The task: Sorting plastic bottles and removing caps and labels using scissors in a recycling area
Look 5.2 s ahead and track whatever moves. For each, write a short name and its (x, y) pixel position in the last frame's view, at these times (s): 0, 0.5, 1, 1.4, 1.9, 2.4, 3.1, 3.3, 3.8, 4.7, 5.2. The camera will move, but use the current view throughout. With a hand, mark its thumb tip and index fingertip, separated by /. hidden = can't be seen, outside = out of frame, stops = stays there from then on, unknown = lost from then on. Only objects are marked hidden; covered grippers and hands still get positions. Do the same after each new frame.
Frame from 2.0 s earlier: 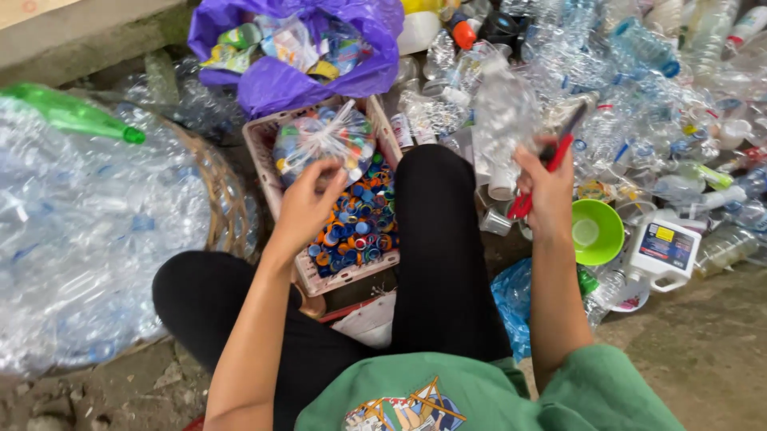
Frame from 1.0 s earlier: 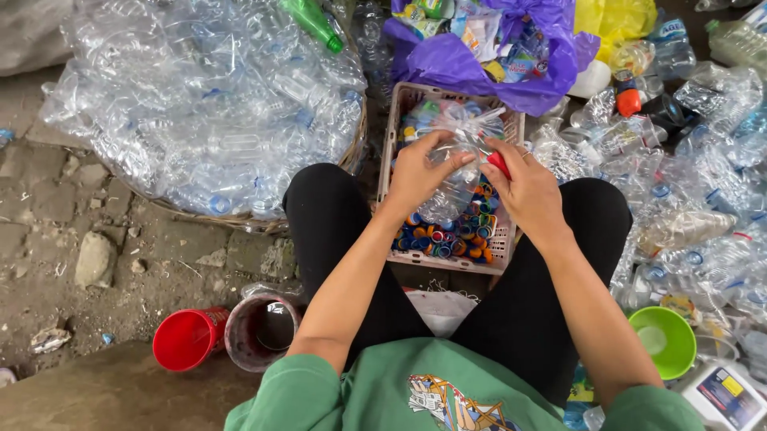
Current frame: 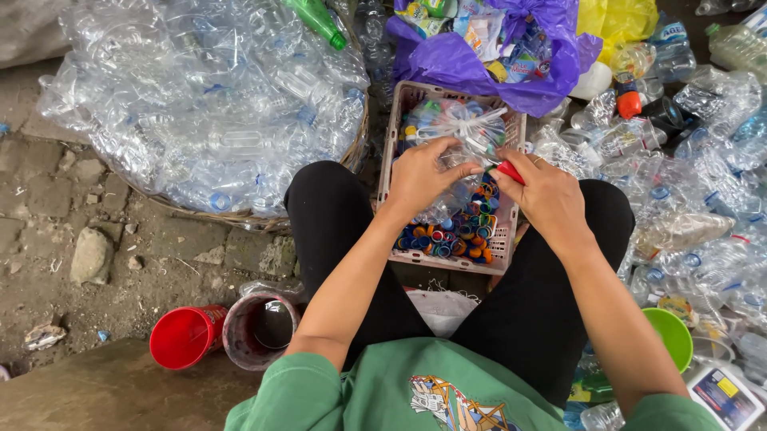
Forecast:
red-handled cutter: (507, 171) (512, 161) (518, 157) (512, 157) (508, 144) (517, 146) (506, 85) (459, 76) (313, 18) (529, 20) (690, 352)
clear plastic bottle: (453, 180) (459, 189) (455, 191) (449, 199) (448, 210) (449, 161) (457, 123) (405, 67) (279, 33) hidden hidden
left hand: (479, 170)/(460, 146) (480, 175)/(464, 154) (481, 174)/(464, 155) (476, 194)/(466, 173) (478, 209)/(472, 185) (462, 143)/(439, 133) (449, 138)/(442, 147) (467, 197)/(445, 193) (450, 185)/(444, 190) (459, 201)/(432, 199) (452, 218)/(432, 208)
right hand: (497, 180)/(501, 157) (497, 166)/(514, 146) (509, 169)/(507, 156) (490, 184)/(479, 160) (489, 170)/(491, 167) (493, 165)/(521, 172) (495, 107)/(511, 90) (431, 56)/(446, 70) (286, 23)/(296, 18) (496, 27)/(497, 12) (684, 333)/(690, 335)

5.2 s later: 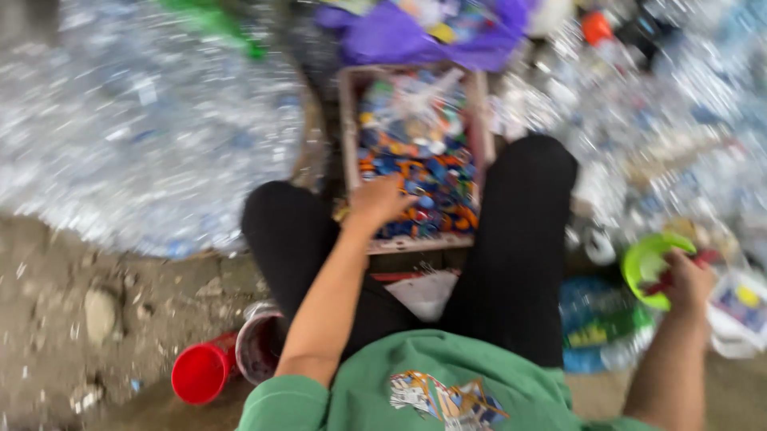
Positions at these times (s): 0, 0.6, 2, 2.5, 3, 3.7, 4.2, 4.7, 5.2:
red-handled cutter: (681, 271) (600, 214) (427, 152) (423, 156) (431, 154) (448, 141) (458, 132) (449, 136) (447, 139)
crumpled clear bottle with blue neck: hidden hidden (391, 199) (386, 208) (388, 206) (399, 208) (402, 203) (413, 215) (418, 217)
left hand: (413, 199)/(392, 194) (399, 201)/(375, 196) (365, 128)/(383, 152) (368, 134)/(382, 163) (368, 132)/(381, 165) (392, 137)/(403, 162) (395, 139)/(405, 169) (419, 155)/(413, 185) (431, 159)/(415, 188)
right hand: (673, 253)/(679, 253) (578, 218)/(610, 211) (417, 162)/(414, 139) (410, 164)/(418, 138) (414, 164)/(419, 146) (437, 156)/(446, 124) (430, 162)/(426, 126) (449, 167)/(435, 155) (460, 169)/(446, 162)

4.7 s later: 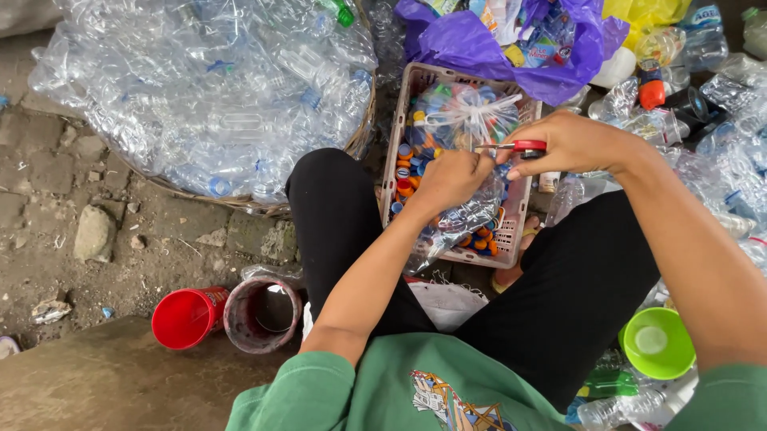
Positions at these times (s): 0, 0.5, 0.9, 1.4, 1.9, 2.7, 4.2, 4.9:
red-handled cutter: (525, 147) (521, 151) (521, 156) (529, 152) (518, 163) (519, 161) (503, 150) (529, 137)
crumpled clear bottle with blue neck: (461, 215) (466, 218) (467, 218) (453, 204) (452, 203) (451, 202) (451, 198) (456, 193)
left hand: (487, 158)/(470, 187) (498, 166)/(470, 191) (495, 166)/(473, 189) (466, 131)/(461, 158) (462, 128)/(457, 158) (459, 128)/(455, 156) (457, 126)/(452, 153) (460, 125)/(456, 148)
right hand: (516, 177)/(503, 163) (525, 183)/(512, 173) (525, 182)/(513, 174) (522, 155)/(526, 152) (503, 167)/(515, 167) (501, 165)/(519, 158) (492, 153)/(476, 121) (525, 140)/(519, 123)

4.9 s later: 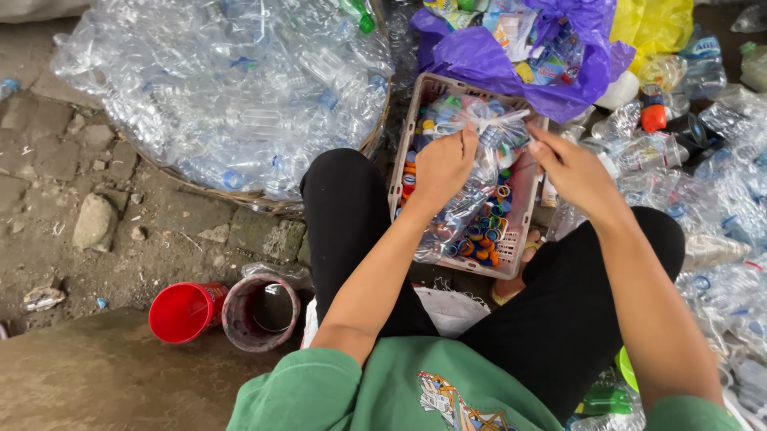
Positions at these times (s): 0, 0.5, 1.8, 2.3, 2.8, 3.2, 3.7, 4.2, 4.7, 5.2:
red-handled cutter: (538, 146) (524, 184) (730, 178) (645, 233) (701, 199) (588, 180) (529, 165) (520, 175) (523, 174) (542, 172)
crumpled clear bottle with blue neck: (465, 198) (468, 163) hidden hidden hidden hidden hidden hidden hidden hidden
clear bottle with blue neck: hidden hidden hidden hidden (681, 139) (538, 124) (472, 178) (470, 191) (473, 193) (478, 202)
left hand: (472, 131)/(466, 154) (449, 104)/(443, 122) (471, 179)/(441, 174) (450, 191)/(421, 186) (550, 161)/(539, 154) (558, 107)/(542, 84) (494, 158)/(494, 134) (481, 165)/(480, 153) (502, 165)/(486, 151) (504, 179)/(496, 163)
right hand: (535, 149)/(529, 133) (480, 188)/(498, 169) (705, 159)/(713, 157) (616, 222)/(645, 231) (681, 171)/(689, 171) (541, 200)/(558, 164) (522, 172)/(523, 147) (509, 180)/(518, 156) (512, 179)/(520, 158) (531, 176)/(543, 154)

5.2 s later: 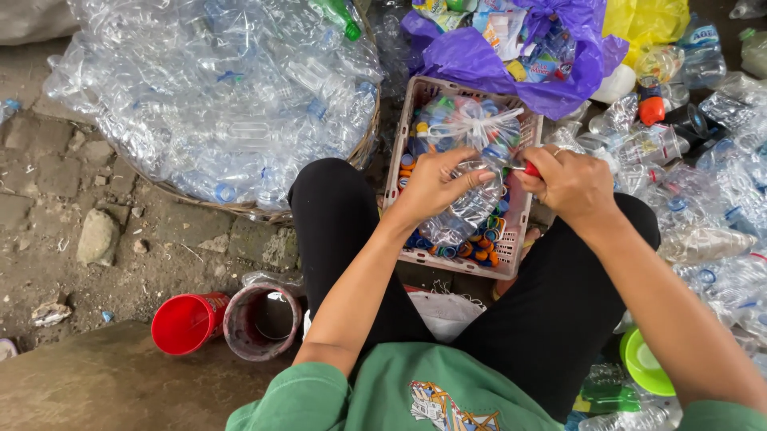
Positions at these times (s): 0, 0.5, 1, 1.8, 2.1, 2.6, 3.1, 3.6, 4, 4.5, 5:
red-handled cutter: (529, 170) (535, 167) (641, 116) (545, 145) (515, 156) (508, 166) (504, 161) (512, 157) (515, 150) (516, 156) (512, 155)
clear bottle with blue neck: (465, 201) (468, 190) (468, 191) (469, 190) (463, 179) (464, 167) (462, 169) (462, 171) stops
left hand: (489, 178)/(482, 163) (493, 175)/(475, 158) (486, 171)/(478, 147) (489, 166)/(481, 153) (485, 156)/(470, 148) (479, 162)/(460, 146) (479, 159)/(459, 142) (481, 159)/(462, 147) (486, 154)/(470, 142) stops
right hand: (518, 174)/(530, 152) (524, 178)/(540, 160) (631, 116)/(665, 137) (506, 151)/(508, 143) (503, 156)/(514, 153) (502, 168)/(511, 166) (500, 157)/(509, 169) (500, 159)/(513, 159) (495, 156)/(522, 137) (513, 154)/(513, 166) (515, 151)/(510, 178)

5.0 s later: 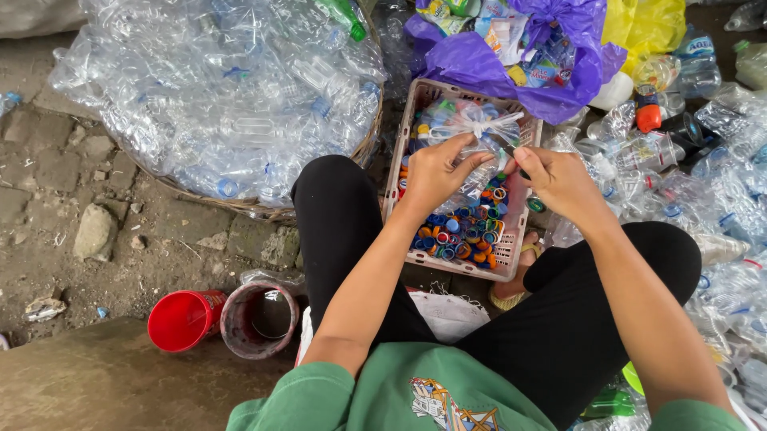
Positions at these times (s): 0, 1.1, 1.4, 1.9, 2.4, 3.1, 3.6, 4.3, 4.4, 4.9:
red-handled cutter: (515, 156) (528, 147) (516, 138) (514, 157) (498, 164) (485, 167) (493, 170) (505, 164) (506, 159) (496, 163)
clear bottle with blue neck: (467, 175) (476, 180) (474, 170) (469, 174) (450, 191) (450, 192) stops
left hand: (490, 155)/(475, 140) (490, 150)/(482, 146) (483, 146)/(479, 135) (470, 140)/(471, 135) (443, 142)/(460, 160) (448, 142)/(458, 165) (448, 142)/(454, 164) (457, 148)/(466, 168) (456, 144)/(470, 167) (456, 140)/(463, 167)
right hand: (518, 151)/(513, 178) (514, 150)/(535, 143) (517, 140)/(526, 150) (487, 148)/(496, 157) (494, 166)/(493, 164) (491, 170)/(489, 180) (479, 169)/(496, 165) (493, 164)/(511, 158) (490, 162)/(510, 159) (491, 160)/(501, 179)

